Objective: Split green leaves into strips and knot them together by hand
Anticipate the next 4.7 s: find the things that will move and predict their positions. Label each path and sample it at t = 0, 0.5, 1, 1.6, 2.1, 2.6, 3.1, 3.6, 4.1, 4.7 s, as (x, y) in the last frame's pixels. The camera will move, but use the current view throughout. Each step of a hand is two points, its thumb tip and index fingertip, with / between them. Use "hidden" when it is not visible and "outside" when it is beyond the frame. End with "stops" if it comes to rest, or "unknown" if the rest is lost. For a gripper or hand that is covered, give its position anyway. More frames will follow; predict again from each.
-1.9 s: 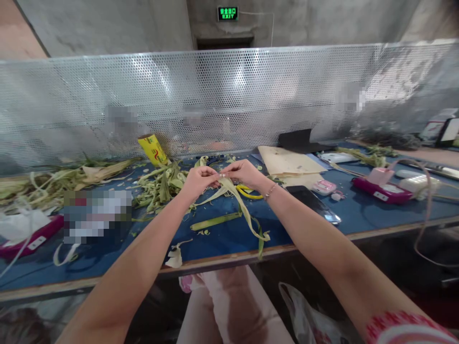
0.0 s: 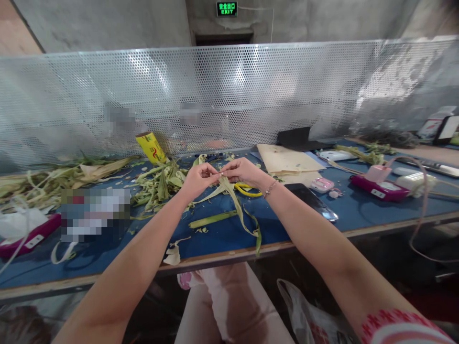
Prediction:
pale green corn husk leaf: (227, 185) (228, 185) (227, 183) (224, 179) (224, 178) (219, 172) (220, 174) (206, 161) (192, 156) (190, 154)
scissors with yellow and red handles: (245, 187) (245, 187) (245, 187) (245, 187) (245, 187) (245, 187) (245, 187) (245, 187) (242, 185) (234, 170)
left hand: (223, 175)/(217, 177) (221, 179)/(217, 176) (223, 180)/(217, 176) (219, 177)/(220, 175) (220, 175)/(219, 178) (218, 169)/(218, 173) (219, 169)/(217, 173) (196, 161)/(197, 165) (189, 161)/(186, 165) (187, 162)/(184, 165)
right hand: (220, 176)/(221, 174) (221, 177)/(220, 174) (220, 176)/(213, 170) (224, 171)/(219, 171) (222, 172)/(220, 172) (219, 174)/(217, 166) (222, 179)/(218, 167) (236, 167)/(237, 162) (244, 190)/(247, 190) (229, 171)/(238, 176)

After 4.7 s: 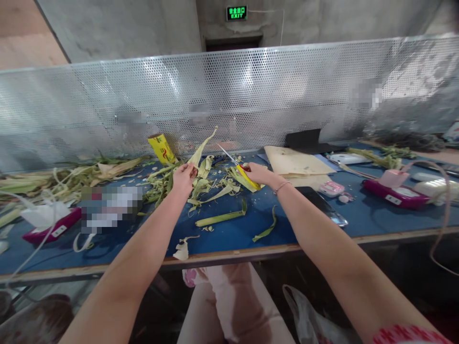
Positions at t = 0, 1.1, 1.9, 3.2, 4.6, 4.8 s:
pale green corn husk leaf: (198, 155) (199, 150) (204, 152) (202, 153) (197, 163) (196, 164)
scissors with yellow and red handles: (240, 170) (227, 176) (225, 175) (225, 174) (226, 170) (222, 172)
right hand: (236, 172)/(245, 177) (222, 182)/(234, 183) (219, 182)/(233, 186) (220, 180)/(237, 185) (222, 180)/(233, 175) (219, 184)/(231, 172)

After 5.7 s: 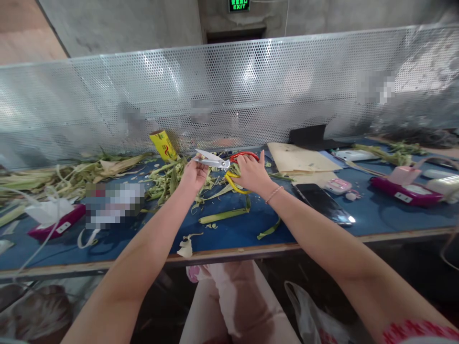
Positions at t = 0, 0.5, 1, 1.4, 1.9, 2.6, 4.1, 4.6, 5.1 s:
pale green corn husk leaf: (200, 159) (201, 160) (208, 158) (215, 160) (221, 164) (223, 161) (224, 165) (224, 166) (224, 169)
scissors with yellow and red handles: (228, 165) (228, 164) (241, 164) (246, 189) stops
left hand: (199, 155)/(200, 151) (201, 156)/(200, 154) (207, 155)/(206, 156) (219, 161)/(215, 160) (225, 165)/(220, 162) (226, 164)/(224, 160) (228, 170)/(225, 166) (226, 169)/(225, 168) (225, 170)/(223, 171)
right hand: (226, 174)/(236, 164) (229, 172)/(237, 166) (240, 167)/(248, 170) (235, 168)/(233, 167) (226, 166)/(225, 165) (232, 162)/(225, 164) (229, 166)/(225, 165) (229, 167)/(225, 168) (228, 169)/(225, 171)

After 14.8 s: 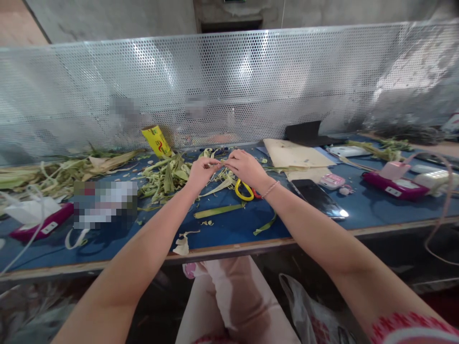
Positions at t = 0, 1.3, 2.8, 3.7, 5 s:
left hand: (222, 165)/(220, 165) (221, 160)/(214, 156) (223, 160)/(219, 160) (222, 158)/(218, 159) (221, 159)/(216, 160)

